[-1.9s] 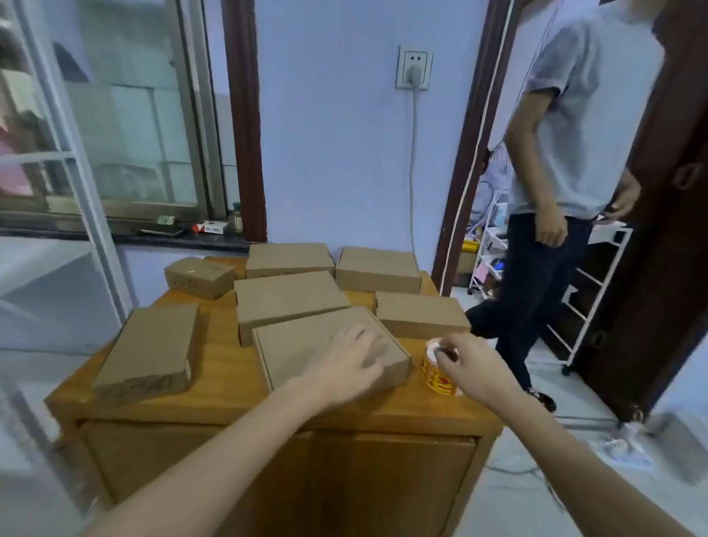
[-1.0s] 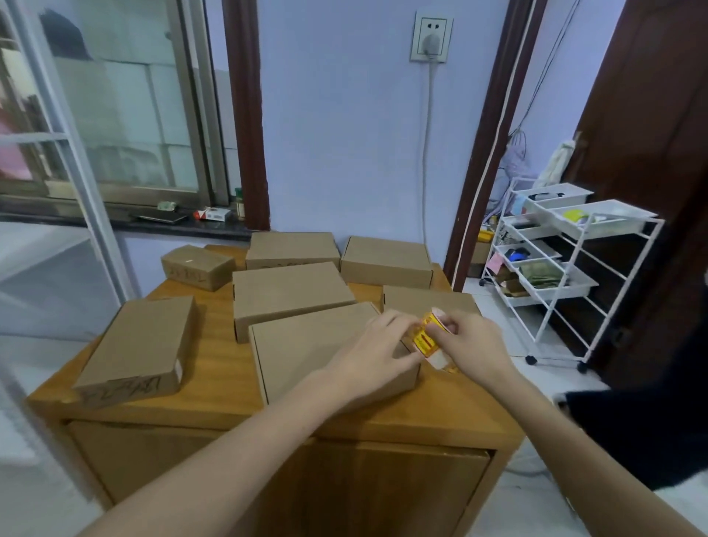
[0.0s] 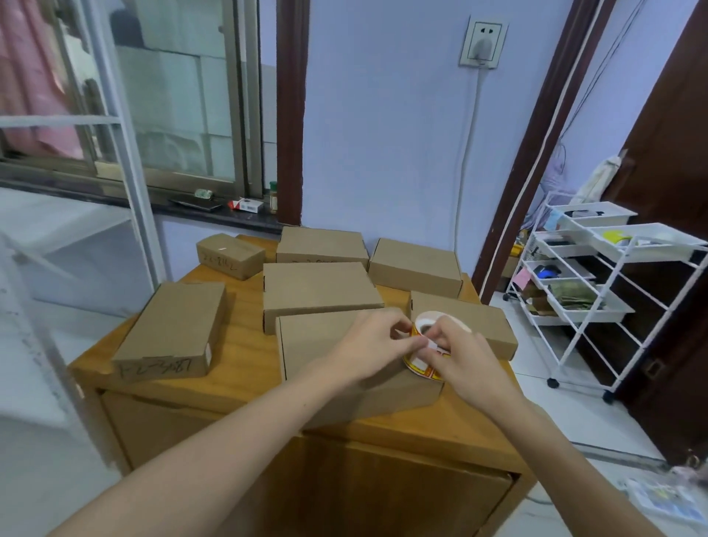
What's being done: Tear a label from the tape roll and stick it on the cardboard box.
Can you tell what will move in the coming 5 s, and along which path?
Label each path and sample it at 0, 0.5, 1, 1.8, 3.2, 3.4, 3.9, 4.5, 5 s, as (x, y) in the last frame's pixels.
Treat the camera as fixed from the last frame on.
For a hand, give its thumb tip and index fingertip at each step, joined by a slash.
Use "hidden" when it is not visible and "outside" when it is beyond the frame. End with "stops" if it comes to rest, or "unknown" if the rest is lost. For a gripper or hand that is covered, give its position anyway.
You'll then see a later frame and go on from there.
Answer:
roll of yellow fragile labels: (429, 343) (434, 343) (448, 349) (472, 373) (470, 373) (472, 376) (478, 383) (463, 350) (447, 351)
yellow fragile label: hidden hidden hidden (363, 319) (352, 349) (345, 347) (338, 346) stops
left hand: (426, 336)/(416, 333) (413, 333)/(410, 348) (440, 336)/(437, 340) (352, 311)/(356, 307) (367, 392)/(357, 337) (368, 391)/(356, 346) (363, 363)/(337, 367) (443, 357)/(437, 325) (443, 352)/(433, 338)
right hand: (416, 346)/(422, 344) (420, 342)/(431, 351) (432, 348)/(444, 355) (474, 361)/(482, 368) (464, 374)/(457, 358) (469, 383)/(460, 360) (459, 374)/(467, 390) (475, 358)/(464, 344) (435, 364)/(424, 349)

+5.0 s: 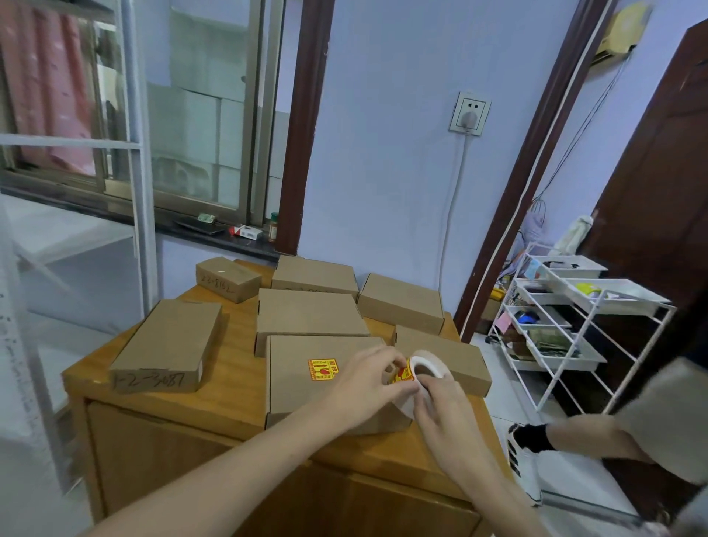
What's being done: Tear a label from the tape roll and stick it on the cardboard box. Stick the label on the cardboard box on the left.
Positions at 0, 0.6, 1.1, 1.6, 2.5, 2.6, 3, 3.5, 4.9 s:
roll of yellow fragile labels: (423, 379) (424, 381) (423, 380) (423, 382) (423, 373) (432, 386) (436, 392) (442, 398) (430, 384)
yellow fragile label: hidden hidden hidden hidden (355, 346) (332, 335) (241, 311) (196, 344) (179, 347)
left hand: (419, 380)/(412, 367) (405, 373)/(410, 382) (410, 378)/(416, 362) (407, 375)/(413, 364) (339, 342)/(342, 348) (316, 332)/(319, 335) (224, 310)/(229, 312) (171, 340)/(171, 349) (442, 401)/(441, 363)
right hand: (412, 390)/(403, 376) (409, 393)/(402, 380) (408, 387)/(399, 377) (411, 389)/(401, 379) (432, 381)/(423, 370) (436, 387)/(428, 379) (441, 392)/(437, 387) (435, 401)/(433, 398) (431, 393)/(427, 373)

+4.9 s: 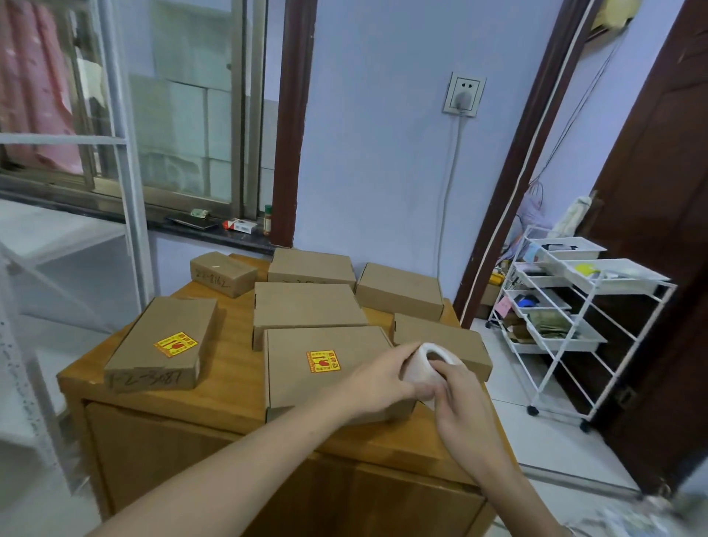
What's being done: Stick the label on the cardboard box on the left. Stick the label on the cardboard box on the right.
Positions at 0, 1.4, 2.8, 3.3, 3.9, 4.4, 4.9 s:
roll of yellow fragile labels: (429, 371) (433, 379) (452, 391) stops
yellow fragile label: hidden hidden (383, 339) (412, 334) (441, 322) (441, 341) (441, 347)
left hand: (442, 388)/(440, 349) (436, 373)/(428, 365) (369, 324)/(374, 330) (400, 322)/(404, 325) (433, 318)/(437, 322) (433, 340)/(436, 342) (435, 365)/(443, 356)
right hand: (431, 380)/(426, 360) (422, 386)/(415, 374) (452, 393)/(452, 379) (447, 393)/(446, 383) (443, 397)/(440, 386) (444, 393)/(443, 379) (439, 393)/(440, 388)

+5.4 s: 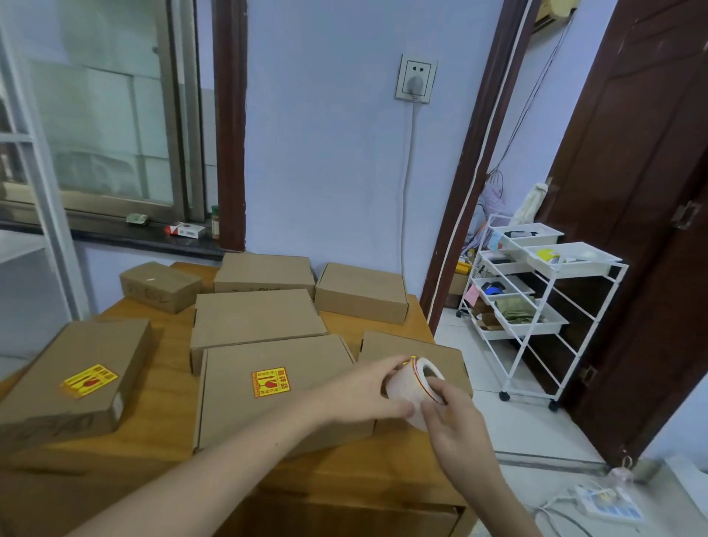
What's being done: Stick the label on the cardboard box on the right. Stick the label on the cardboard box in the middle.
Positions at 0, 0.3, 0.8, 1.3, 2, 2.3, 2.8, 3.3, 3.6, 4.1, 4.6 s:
roll of yellow fragile labels: (416, 387) (391, 382) (381, 378) (393, 378) (394, 372) (389, 380) (389, 401) (401, 396) (391, 397) (395, 408) (395, 408)
yellow fragile label: hidden hidden hidden hidden hidden hidden (376, 373) (293, 326) (257, 324) (253, 307) (257, 314)
left hand: (415, 407)/(419, 361) (400, 408)/(398, 343) (389, 422)/(390, 331) (401, 384)/(393, 365) (387, 374)/(384, 370) (381, 371)/(382, 369) (364, 361)/(366, 367) (278, 319)/(282, 322) (243, 316)/(247, 314) (245, 303)/(247, 303) (260, 323)/(263, 327)
right hand: (424, 398)/(424, 376) (393, 391)/(392, 373) (382, 380)/(377, 375) (385, 384)/(377, 381) (385, 386)/(380, 397) (379, 383)/(373, 393) (394, 387)/(388, 381) (407, 390)/(406, 384) (393, 392)/(390, 389) (337, 326)/(331, 328) (319, 324)/(313, 321)

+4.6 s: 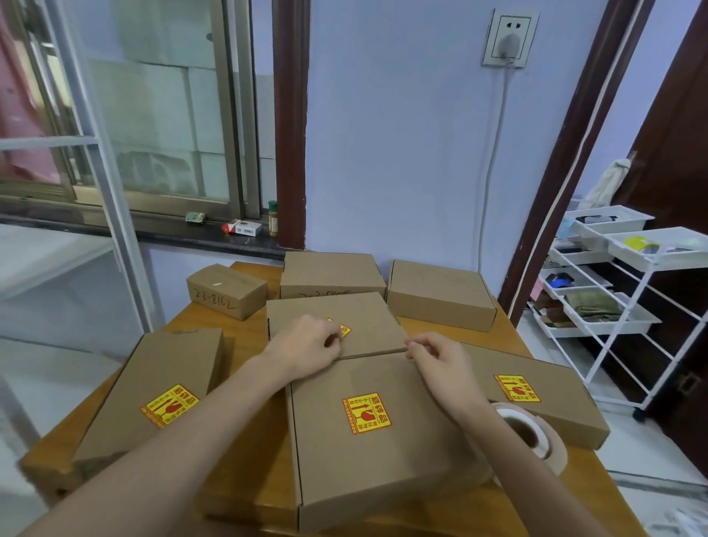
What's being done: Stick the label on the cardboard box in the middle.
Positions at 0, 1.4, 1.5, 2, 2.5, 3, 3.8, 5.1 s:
roll of yellow fragile labels: (527, 441) (527, 441) (529, 478) (551, 451) (475, 385) (462, 383) (467, 381) (496, 416)
left hand: (340, 336)/(340, 340) (432, 373)/(436, 374) (430, 372)/(435, 373) (444, 370)/(453, 366) (483, 399)/(475, 355) (466, 381)/(470, 357) (450, 366)/(452, 374) (423, 353)/(427, 363)
right hand: (413, 341)/(404, 336) (488, 395)/(525, 433) (498, 408)/(526, 432) (532, 419)/(567, 438) (490, 403)/(475, 395) (476, 384)/(463, 389) (479, 384)/(467, 383) (514, 407)/(508, 411)

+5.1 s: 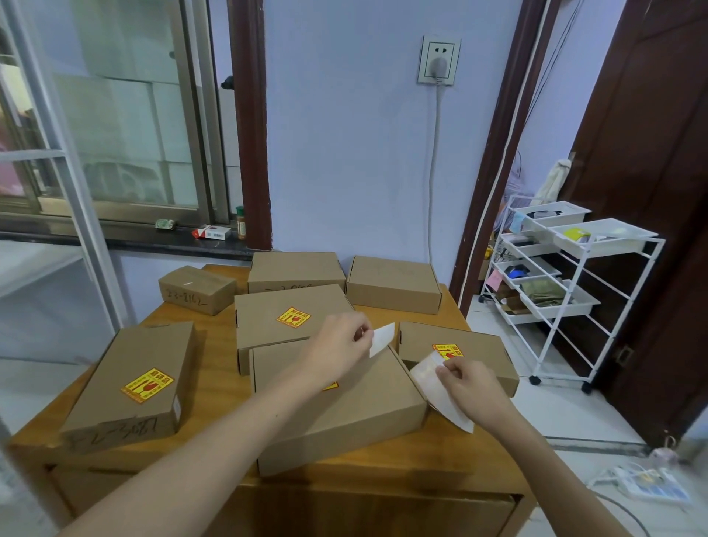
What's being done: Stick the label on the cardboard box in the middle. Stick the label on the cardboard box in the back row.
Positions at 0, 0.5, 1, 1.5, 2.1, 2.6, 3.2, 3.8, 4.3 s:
roll of yellow fragile labels: (435, 380) (432, 392) (432, 392) (432, 392) (432, 392) (432, 392) (432, 392) (432, 392) (440, 399)
yellow fragile label: (382, 339) (382, 334) (391, 297) (393, 280) stops
left hand: (366, 327)/(370, 335) (366, 325)/(371, 338) (376, 297)/(381, 297) (382, 276)/(385, 274) (381, 277)/(385, 283) (394, 284)/(385, 286) (392, 283)/(392, 299) (400, 335)/(404, 334) (403, 344)/(408, 343)
right hand: (440, 365)/(438, 371) (422, 333)/(425, 342) (408, 304)/(405, 299) (413, 283)/(411, 280) (407, 278)/(404, 274) (408, 280)/(405, 275) (413, 290)/(405, 288) (409, 354)/(436, 391) (421, 372)/(447, 401)

